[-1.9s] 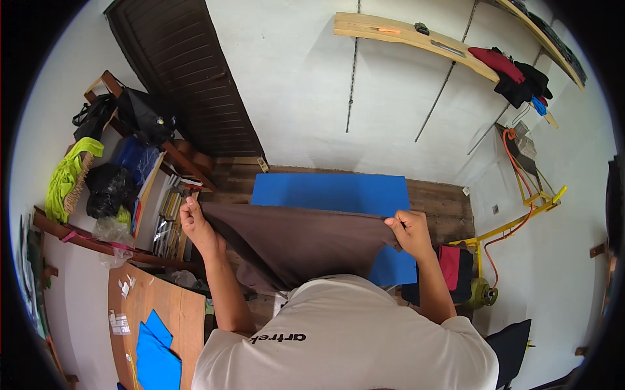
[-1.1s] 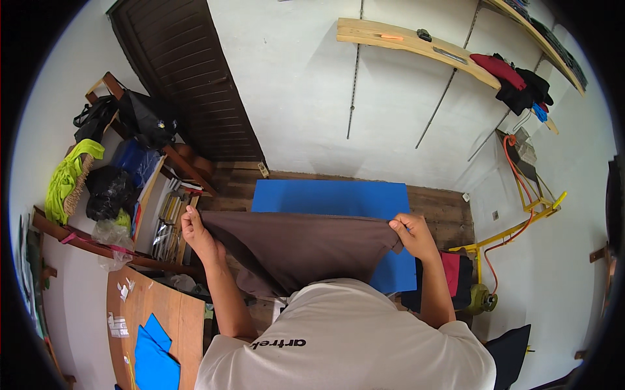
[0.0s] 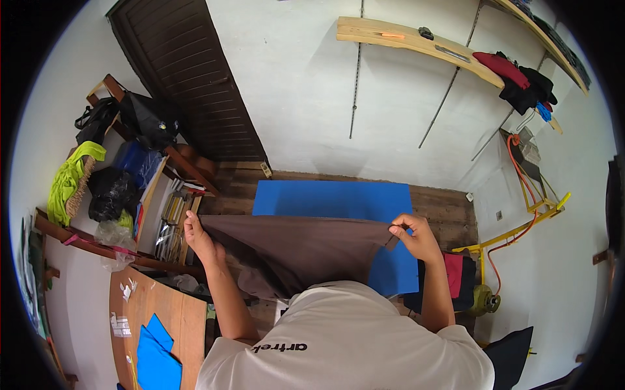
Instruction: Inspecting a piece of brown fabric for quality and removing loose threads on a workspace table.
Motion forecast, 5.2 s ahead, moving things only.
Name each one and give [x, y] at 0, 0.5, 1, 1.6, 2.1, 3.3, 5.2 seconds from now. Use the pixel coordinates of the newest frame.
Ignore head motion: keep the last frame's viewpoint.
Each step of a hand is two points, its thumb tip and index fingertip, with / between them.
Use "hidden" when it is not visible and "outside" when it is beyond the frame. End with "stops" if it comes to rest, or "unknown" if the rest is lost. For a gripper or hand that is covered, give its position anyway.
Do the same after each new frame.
brown fabric T-shirt: [301, 253] [310, 248] [329, 257] [328, 262] [323, 263] [307, 263] [324, 253]
left hand: [188, 212]/[198, 221] [200, 210]/[207, 220] [309, 216]/[304, 223] [327, 223]/[322, 230] [313, 218]/[308, 224] [295, 213]/[291, 221] [293, 165]/[290, 175]
right hand: [392, 228]/[396, 229] [411, 215]/[415, 218] [402, 233]/[405, 226] [327, 233]/[331, 233] [319, 232]/[325, 231] [324, 247]/[332, 249] [358, 240]/[358, 247]

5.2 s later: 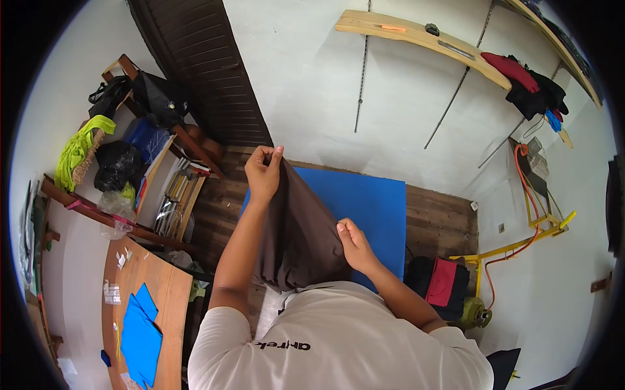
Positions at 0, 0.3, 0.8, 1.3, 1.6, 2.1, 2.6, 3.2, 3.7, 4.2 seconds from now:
brown fabric T-shirt: [301, 237] [291, 228] [285, 229] [290, 239] [285, 238] [278, 230] [264, 239] [276, 225] [287, 219] [297, 224]
left hand: [280, 148]/[277, 157] [238, 138]/[236, 148] [243, 187]/[232, 172] [234, 214]/[236, 213] [224, 219]/[226, 215] [212, 200]/[210, 200] [207, 199]/[205, 202] [208, 183]/[204, 186] [218, 184]/[214, 187] [232, 193]/[230, 192]
right hand: [336, 228]/[337, 236] [353, 234]/[365, 237] [397, 222]/[401, 219] [408, 228]/[408, 231] [399, 215]/[400, 218] [368, 212]/[371, 218] [331, 229]/[338, 245] [383, 217]/[390, 227] [404, 210]/[408, 218] [413, 212]/[418, 219]

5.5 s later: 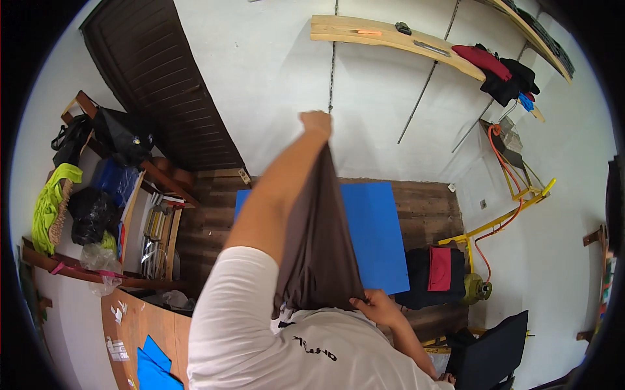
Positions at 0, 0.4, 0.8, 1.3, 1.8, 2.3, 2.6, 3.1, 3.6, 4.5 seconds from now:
brown fabric T-shirt: [318, 244] [333, 241] [327, 241] [319, 237] [321, 244] [312, 250] [317, 248] [314, 270] [306, 272] [339, 267]
left hand: [322, 129]/[322, 125] [347, 257]/[341, 240] [278, 265]/[263, 251] [274, 260]/[261, 262] [278, 264]/[276, 267] [292, 271]/[285, 271] [283, 286]/[280, 287] [241, 294]/[236, 299] [222, 268]/[213, 268] [325, 239]/[324, 230]
right hand: [352, 302]/[365, 307] [363, 310]/[368, 313] [352, 311]/[357, 307] [365, 286]/[373, 285] [368, 310]/[375, 296] [316, 263]/[313, 258] [291, 270]/[284, 266] [316, 236]/[327, 215] [371, 231]/[364, 225] [335, 237]/[336, 238]

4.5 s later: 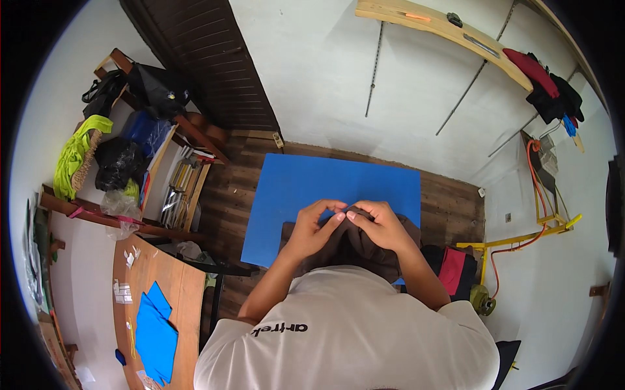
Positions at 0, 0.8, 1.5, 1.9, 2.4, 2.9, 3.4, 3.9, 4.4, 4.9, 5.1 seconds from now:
brown fabric T-shirt: [349, 247] [355, 252] [354, 264] [354, 257] [359, 252] [353, 246] [346, 247] [343, 248] [340, 253] stops
left hand: [340, 216]/[341, 207] [346, 226]/[339, 230] [336, 238]/[329, 246] [333, 232]/[332, 235] [335, 228]/[322, 241] [329, 224]/[322, 231] [322, 225]/[320, 223] [313, 232]/[308, 238] [301, 228]/[294, 234] [295, 237]/[287, 241] [293, 236]/[283, 239]
right hand: [350, 216]/[352, 217] [365, 221]/[366, 220] [373, 227]/[373, 229] [374, 219]/[375, 223] [372, 219]/[374, 224] [372, 210]/[371, 216] [373, 210]/[370, 217] [377, 202]/[374, 210] [388, 205]/[384, 211] [392, 209]/[388, 213] unknown

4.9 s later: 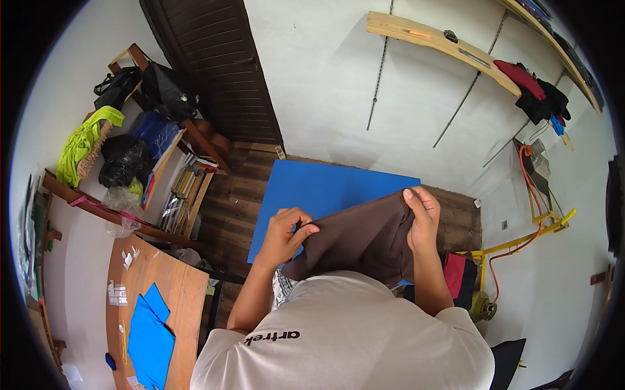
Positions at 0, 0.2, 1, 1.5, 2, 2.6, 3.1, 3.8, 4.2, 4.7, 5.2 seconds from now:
brown fabric T-shirt: [357, 240] [355, 240] [357, 241] [348, 241] [347, 240] [352, 236] [350, 226] stops
left hand: [315, 223]/[306, 227] [313, 222]/[303, 225] [307, 218]/[303, 226] [289, 207]/[290, 215] [287, 211]/[284, 214] [294, 208]/[286, 221] [278, 214]/[266, 225] [277, 212]/[265, 223] [273, 209]/[262, 221] [267, 209]/[255, 221] [263, 210]/[253, 220]

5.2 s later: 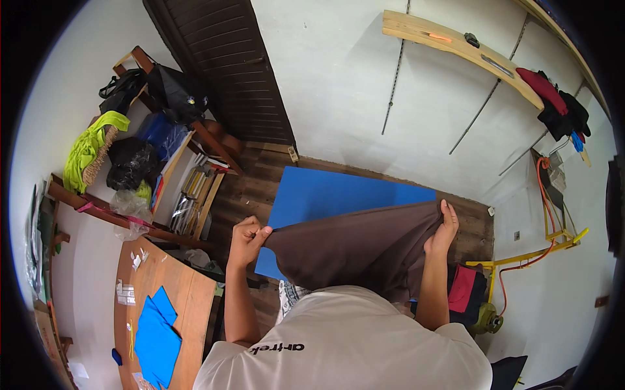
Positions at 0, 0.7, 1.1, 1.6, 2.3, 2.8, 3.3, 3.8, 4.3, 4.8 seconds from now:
brown fabric T-shirt: [356, 250] [354, 249] [354, 255] [352, 252] [343, 250] [344, 265] stops
left hand: [269, 228]/[259, 237] [264, 230]/[251, 239] [271, 252]/[264, 249] [262, 237]/[260, 236] [271, 241]/[264, 240] [337, 227]/[342, 235] [331, 228]/[333, 237] [320, 225]/[322, 234] [315, 227]/[318, 235] [312, 233]/[314, 239]
right hand: [444, 201]/[440, 203] [446, 193]/[442, 195] [440, 203]/[442, 206] [435, 202]/[441, 201] [395, 209]/[401, 208] [350, 231]/[357, 230] [354, 236]/[360, 234] [361, 241]/[368, 241] [366, 245]/[373, 245] [374, 248]/[383, 246]

